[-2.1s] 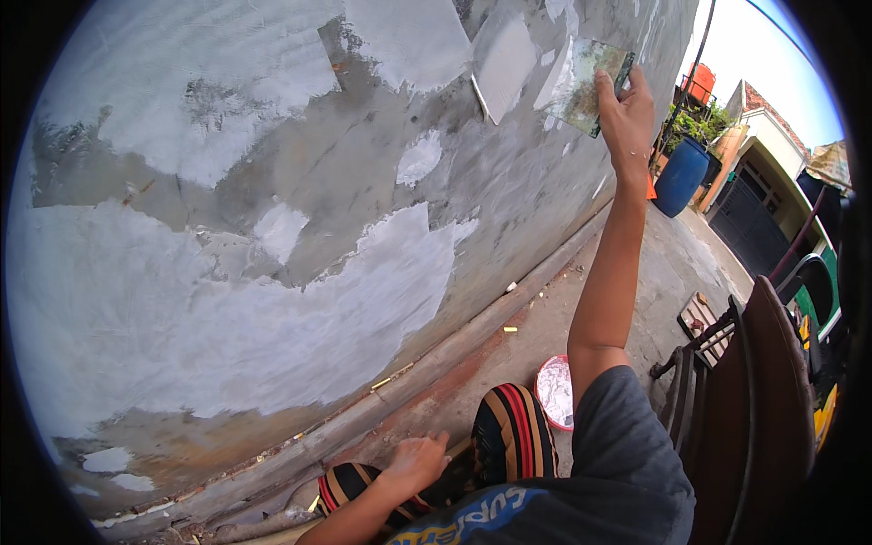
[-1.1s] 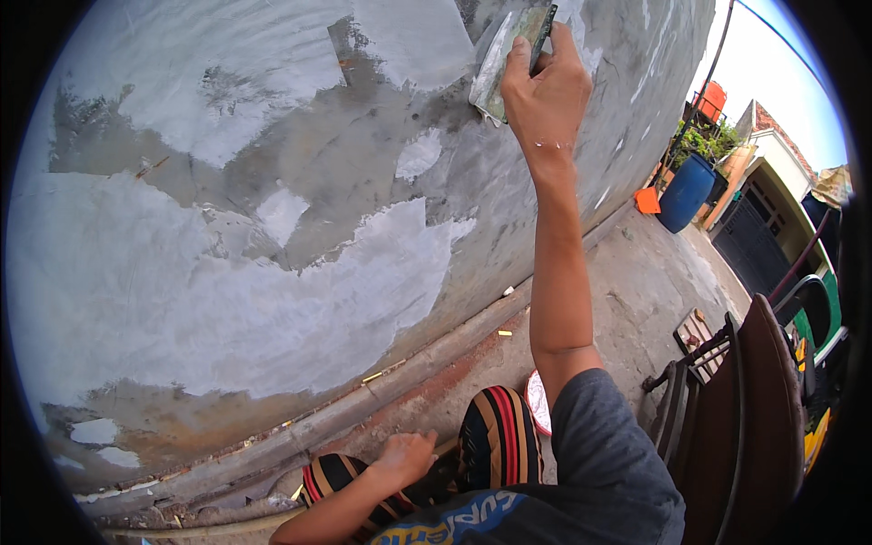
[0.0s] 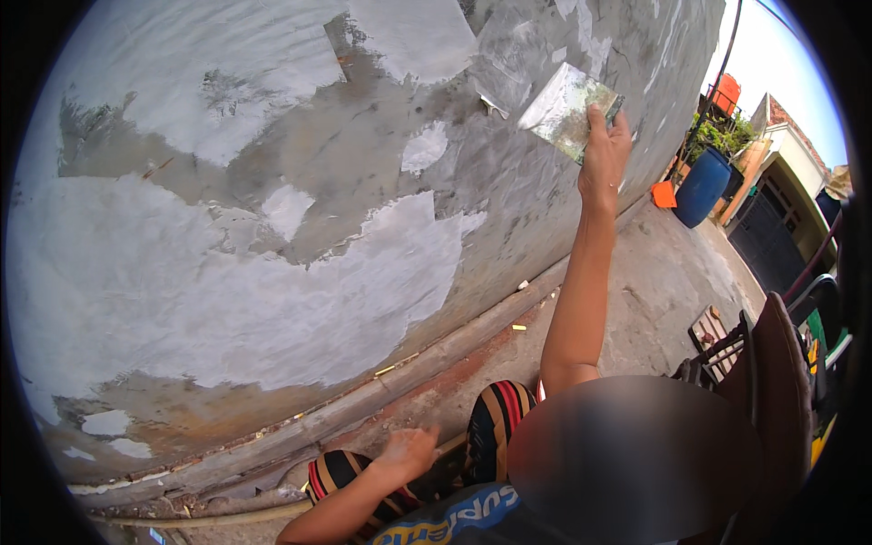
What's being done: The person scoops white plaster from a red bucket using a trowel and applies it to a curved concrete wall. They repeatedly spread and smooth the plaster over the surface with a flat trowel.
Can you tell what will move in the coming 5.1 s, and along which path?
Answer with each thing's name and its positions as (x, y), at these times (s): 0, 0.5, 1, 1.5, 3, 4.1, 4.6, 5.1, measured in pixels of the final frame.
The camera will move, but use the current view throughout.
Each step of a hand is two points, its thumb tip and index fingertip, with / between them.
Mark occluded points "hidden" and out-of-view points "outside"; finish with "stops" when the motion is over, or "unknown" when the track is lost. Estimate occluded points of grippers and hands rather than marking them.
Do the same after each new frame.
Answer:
flat metal plastering trowel with green grip: (570, 112) (539, 104) (449, 87) (550, 98) (578, 410) (584, 397) (585, 215) (559, 113)
left hand: (437, 452)/(430, 434) (440, 452)/(432, 433) (444, 454)/(435, 437) (438, 453)/(429, 435) (510, 410)/(512, 417) (534, 421)/(537, 431) (495, 371)/(495, 369) (492, 401)/(489, 395)
right hand: (590, 95)/(587, 86) (550, 87)/(561, 86) (453, 96)/(471, 70) (555, 90)/(565, 85) (583, 407)/(599, 404) (591, 395)/(584, 392) (594, 227)/(585, 220) (552, 122)/(567, 107)

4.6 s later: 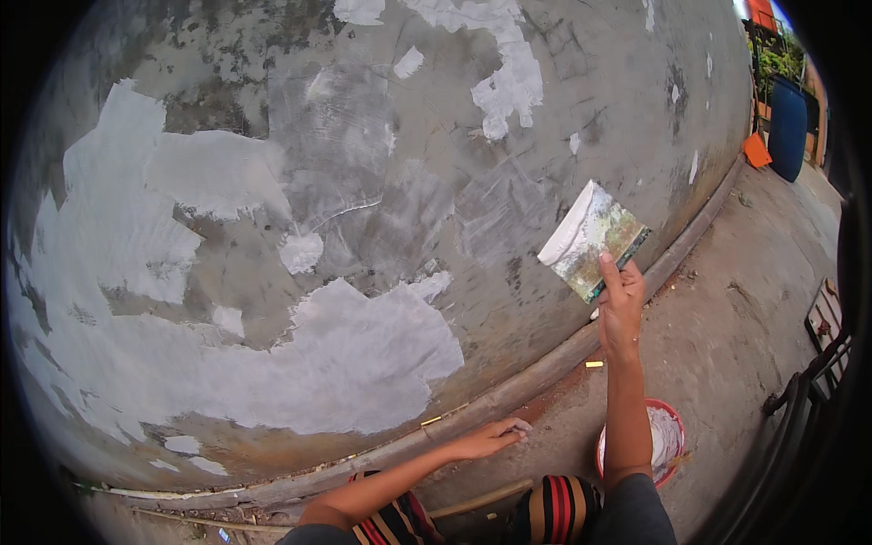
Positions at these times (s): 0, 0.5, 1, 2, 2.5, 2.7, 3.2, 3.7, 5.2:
flat metal plastering trowel with green grip: (593, 241) (477, 128) (381, 176) (525, 155) (464, 199) (491, 167) (538, 128) (472, 162) (477, 216)
left hand: (523, 433)/(532, 429) (513, 466)/(520, 457) (496, 476)/(509, 457) (499, 474)/(506, 456) (497, 478)/(501, 460) (495, 477)/(498, 459) (493, 477)/(493, 461) (490, 476)/(488, 462) (482, 477)/(475, 462)
right hand: (608, 256)/(597, 247) (474, 143)/(484, 115) (382, 192)/(393, 166) (511, 164)/(516, 165) (473, 212)/(472, 181) (488, 188)/(491, 162) (529, 145)/(533, 134) (487, 173)/(492, 153) (492, 221)/(495, 207)

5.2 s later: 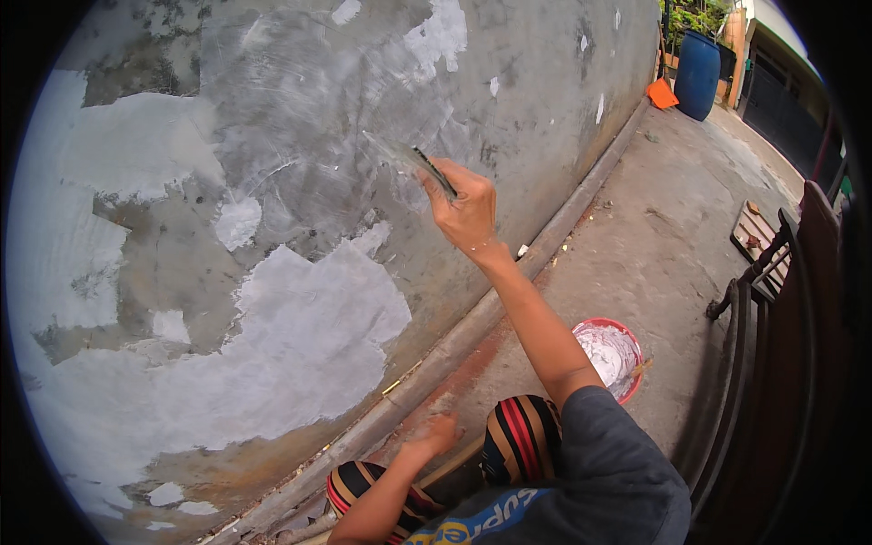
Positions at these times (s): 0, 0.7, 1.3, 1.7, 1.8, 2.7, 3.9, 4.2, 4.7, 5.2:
flat metal plastering trowel with green grip: (411, 162) (465, 187) (416, 164) (349, 74) (333, 54) outside hidden (144, 56) hidden hidden
left hand: (464, 429)/(452, 416) (466, 430)/(453, 419) (469, 424)/(458, 415) (464, 415)/(453, 402) (463, 414)/(452, 406) (472, 399)/(467, 390) (473, 401)/(473, 389) (472, 424)/(461, 425) (469, 424)/(465, 420) (474, 428)/(470, 419)
right hand: (428, 164)/(428, 151) (475, 184)/(470, 179) (440, 161)/(426, 148) (376, 71)/(362, 57) (359, 50)/(355, 35) outside unknown

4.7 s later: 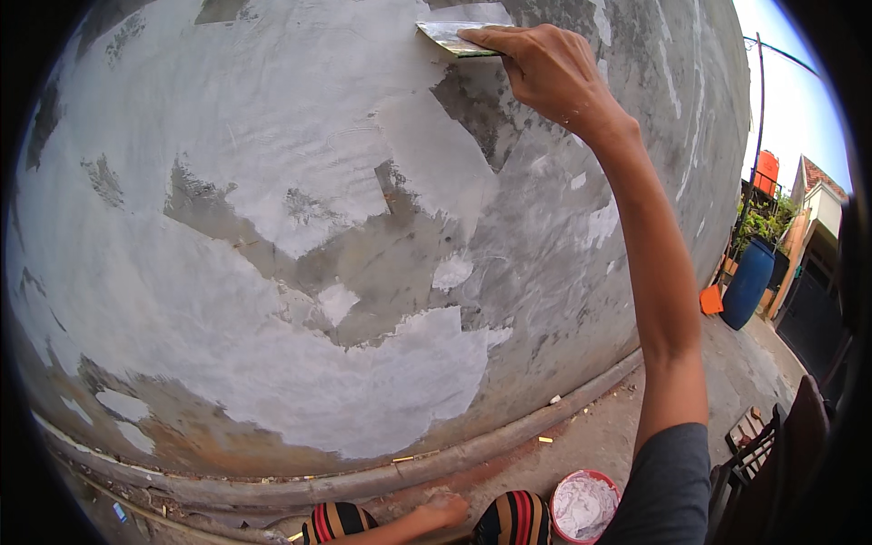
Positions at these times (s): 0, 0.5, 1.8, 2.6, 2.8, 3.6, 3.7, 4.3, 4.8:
flat metal plastering trowel with green grip: (466, 38) outside (524, 82) (438, 98) (413, 146) (498, 63) (476, 78) (547, 208) (426, 219)
right hand: (512, 54)/(464, 33) (548, 21)/outside (551, 105)/(534, 77) (461, 137)/(446, 104) (451, 171)/(435, 137) (498, 93)/(488, 61) (478, 109)/(467, 76) (536, 231)/(536, 235) (444, 256)/(432, 210)

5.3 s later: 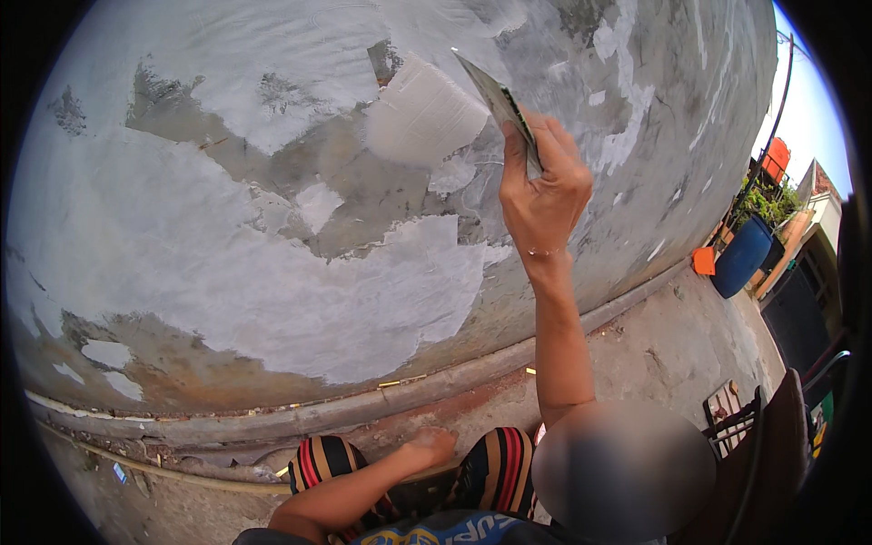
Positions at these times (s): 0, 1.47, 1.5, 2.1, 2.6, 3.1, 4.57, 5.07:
flat metal plastering trowel with green grip: (501, 109) (406, 211) (398, 227) (436, 213) (459, 203) (476, 325) (545, 179) hidden
left hand: (449, 450)/(446, 441) (446, 452)/(446, 447) (445, 452)/(445, 447) (446, 448)/(446, 443) (440, 445)/(430, 444) (458, 432)/(446, 428) (375, 261)/(355, 202) (349, 263)/(369, 192)
right hand: (497, 149)/(489, 103) (445, 227)/(418, 187) (434, 243)/(403, 208) (458, 240)/(435, 206) (477, 227)/(478, 207) (491, 325)/(477, 319) (562, 197)/(559, 157) unknown

